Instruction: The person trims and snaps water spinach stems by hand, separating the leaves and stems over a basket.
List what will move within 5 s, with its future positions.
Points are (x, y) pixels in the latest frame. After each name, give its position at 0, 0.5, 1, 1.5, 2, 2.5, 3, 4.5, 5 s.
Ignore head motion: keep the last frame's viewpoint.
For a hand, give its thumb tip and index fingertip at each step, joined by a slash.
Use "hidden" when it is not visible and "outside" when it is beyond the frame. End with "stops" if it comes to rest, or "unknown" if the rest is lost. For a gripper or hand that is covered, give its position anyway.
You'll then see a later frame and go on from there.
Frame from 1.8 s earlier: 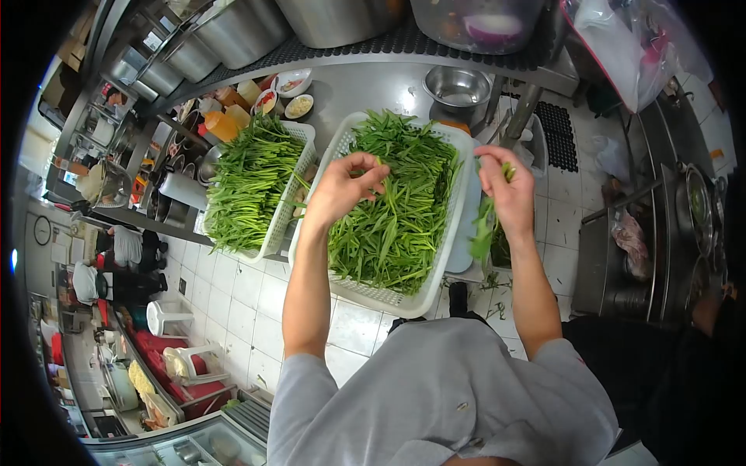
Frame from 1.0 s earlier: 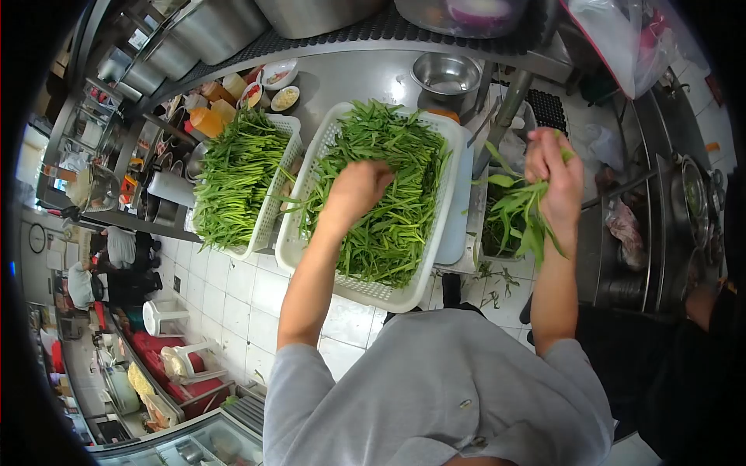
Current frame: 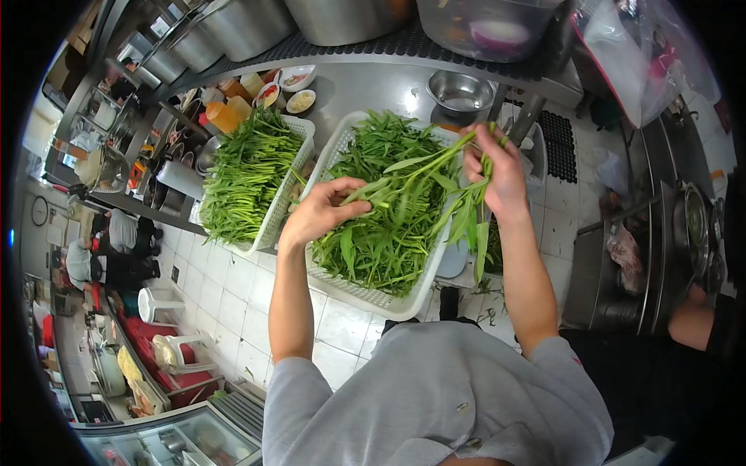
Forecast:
bunch of water spinach stems: (472, 192) (494, 199) (473, 208) (487, 205) (487, 207) (445, 201) (475, 203) (425, 198) (431, 189)
left hand: (366, 206)/(366, 191) (360, 234)/(363, 221) (332, 212)/(330, 196) (370, 212)/(376, 201) (354, 211)/(354, 202) (349, 212)/(345, 198) (349, 196)/(359, 187) (354, 172)/(361, 170) (351, 164)/(352, 162)
right hand: (484, 127)/(473, 128) (502, 155)/(499, 156) (457, 167)/(450, 157) (516, 137)/(499, 153) (479, 160)/(478, 155) (431, 162)/(425, 158) (445, 173)/(454, 172) (422, 156)/(414, 146) (431, 153)/(422, 132)

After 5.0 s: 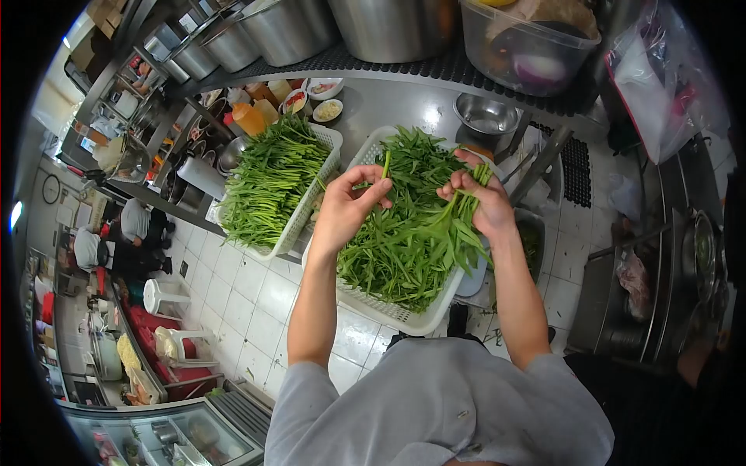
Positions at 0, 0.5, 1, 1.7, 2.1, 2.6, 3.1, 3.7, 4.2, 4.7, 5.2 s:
bunch of water spinach stems: (459, 210) (457, 209) (453, 221) (495, 221) (508, 233) (524, 261) (562, 275) (455, 205) (430, 210) (423, 212) (432, 235)
left hand: (386, 180)/(386, 178) (435, 203)/(435, 198) (436, 204)/(435, 195) (423, 253)/(429, 243) (394, 231)/(394, 225) (428, 252)/(433, 237) (390, 206)/(385, 197) (358, 167)/(356, 153) (371, 205)/(377, 193) (380, 214)/(381, 200) (397, 225)/(394, 217)
right hand: (463, 175)/(454, 153) (452, 177)/(448, 149) (451, 186)/(445, 174) (513, 169)/(503, 161) (497, 196)/(495, 187) (534, 231)/(532, 223) (556, 242)/(559, 232) (418, 196)/(416, 183) (398, 206)/(398, 189) (401, 210)/(403, 199) (412, 228)/(413, 223)

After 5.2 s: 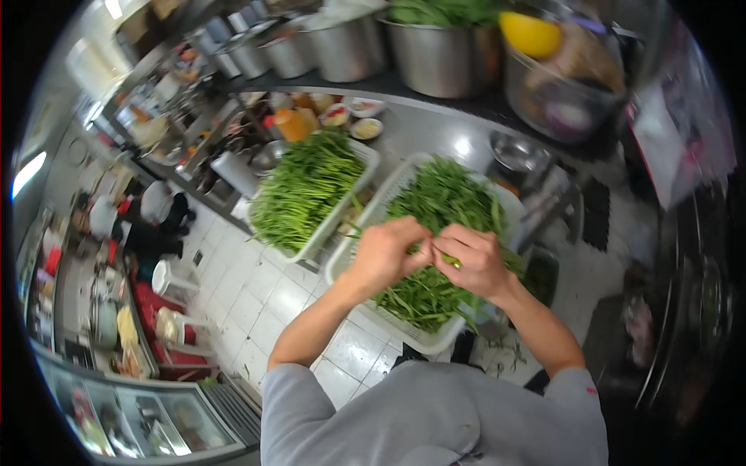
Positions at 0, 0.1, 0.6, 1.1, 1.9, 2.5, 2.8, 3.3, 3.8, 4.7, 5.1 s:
bunch of water spinach stems: (457, 259) (492, 259) (585, 302) (534, 271) (472, 244) (458, 246) (463, 258) (472, 277) (463, 271) (494, 256) (517, 265)
left hand: (426, 245)/(424, 238) (432, 233)/(430, 228) (570, 238)/(580, 225) (458, 262)/(440, 259) (421, 234)/(421, 230) (417, 238)/(425, 225) (425, 247)/(430, 237) (499, 228)/(502, 217) (430, 246)/(442, 232) (435, 246)/(436, 232) (459, 249)/(462, 236)
right hand: (439, 250)/(441, 245) (470, 239)/(472, 232) (636, 283)/(628, 277) (567, 236)/(562, 230) (439, 223)/(443, 220) (434, 242)/(437, 226) (439, 250)/(443, 238) (436, 284)/(442, 275) (448, 285)/(457, 277) (449, 249)/(455, 232) (475, 258)/(477, 243)

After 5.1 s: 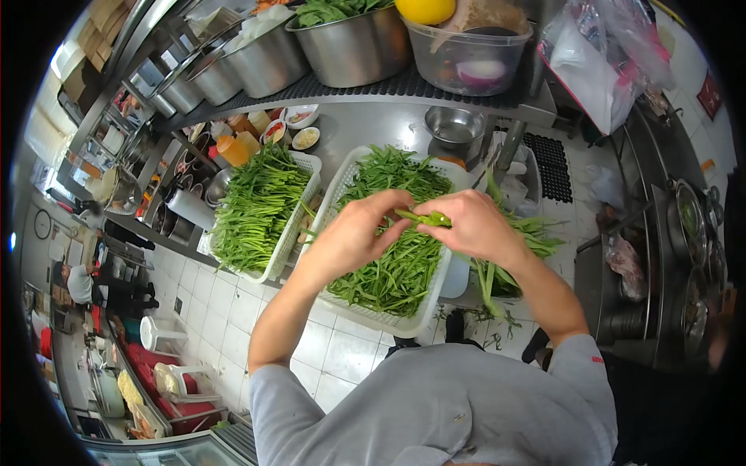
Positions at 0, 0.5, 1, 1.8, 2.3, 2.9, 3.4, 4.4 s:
bunch of water spinach stems: (466, 226) (546, 294) (545, 275) (453, 217) (461, 227) (539, 253) (498, 234) (565, 253)
left hand: (404, 224)/(404, 211) (519, 283)/(519, 273) (398, 227)/(397, 214) (381, 192)/(380, 195) (438, 222)/(429, 176) (395, 196)/(395, 194) (451, 193)/(449, 186) (533, 236)/(533, 228)
right hand: (422, 229)/(421, 215) (529, 287)/(533, 284) (587, 235)/(584, 233) (413, 199)/(418, 189) (445, 194)/(448, 186) (547, 209)/(547, 207) (467, 208)/(470, 206) (544, 240)/(547, 233)

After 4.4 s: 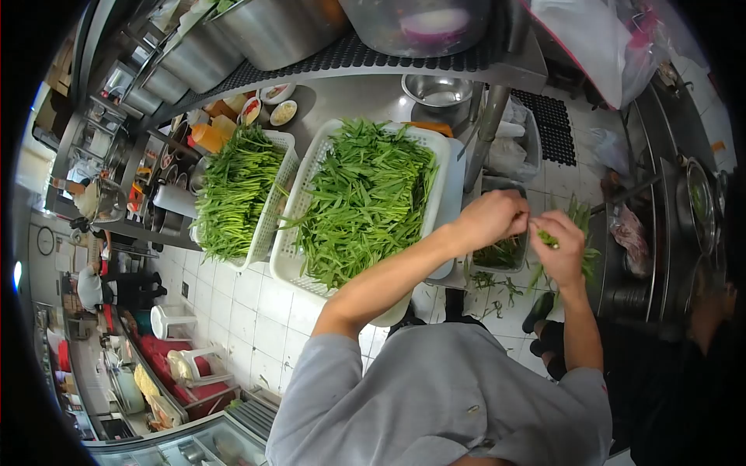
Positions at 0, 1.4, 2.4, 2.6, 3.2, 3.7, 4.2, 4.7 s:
bunch of water spinach stems: (559, 242) (532, 237) (441, 218) (459, 230) (546, 262) (561, 291) (547, 264) (553, 285)
leafy water spinach sprig: hidden hidden hidden (340, 249) (459, 227) hidden hidden hidden
single water spinach stem: hidden hidden hidden hidden hidden (394, 276) (374, 205) (509, 199)
left hand: (522, 219)/(523, 209) (448, 238)/(451, 232) (360, 268)/(369, 249) (342, 260)/(344, 243) (454, 223)/(457, 196) (393, 286)/(402, 268) (388, 220)/(390, 212) (489, 190)/(492, 167)
right hand: (535, 226)/(538, 218) (506, 212)/(510, 202) (458, 168)/(459, 165) (480, 173)/(479, 170) (584, 218)/(580, 214) (596, 251)/(593, 248) (573, 220)/(572, 218) (583, 249)/(583, 242)

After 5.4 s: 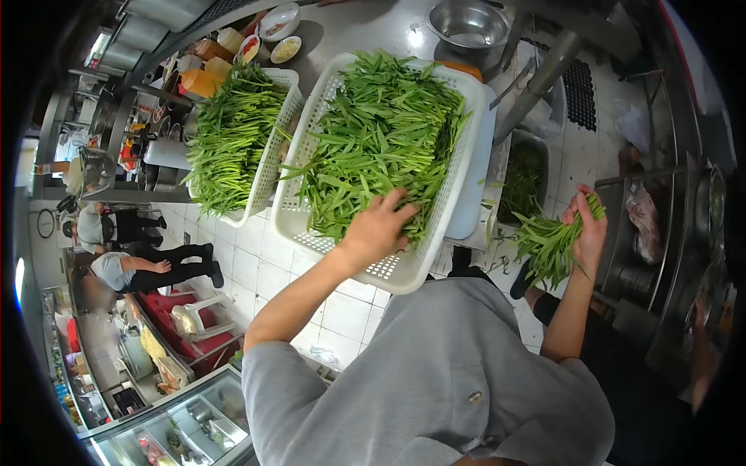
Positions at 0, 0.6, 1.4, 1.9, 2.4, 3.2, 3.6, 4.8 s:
bunch of water spinach stems: (557, 239) (560, 255) (561, 260) (540, 282) (528, 302) (520, 286) (479, 268) (567, 210)
handful of water spinach scraps: (417, 216) (427, 195) (435, 171) (543, 156) (559, 138) (527, 180) hidden hidden
left hand: (403, 243)/(417, 211) (417, 216)/(436, 179) (431, 170)/(443, 154) (545, 173)/(567, 131) (568, 146)/(570, 117) (365, 164)/(374, 152) (377, 201)/(388, 181) (393, 200)/(395, 191)
right hand: (582, 194)/(579, 185) (586, 216)/(584, 208) (581, 222)/(581, 215) (548, 246)/(547, 242) (529, 271)/(530, 266) (557, 255)/(553, 250) (479, 237)/(487, 225) (566, 163)/(568, 151)

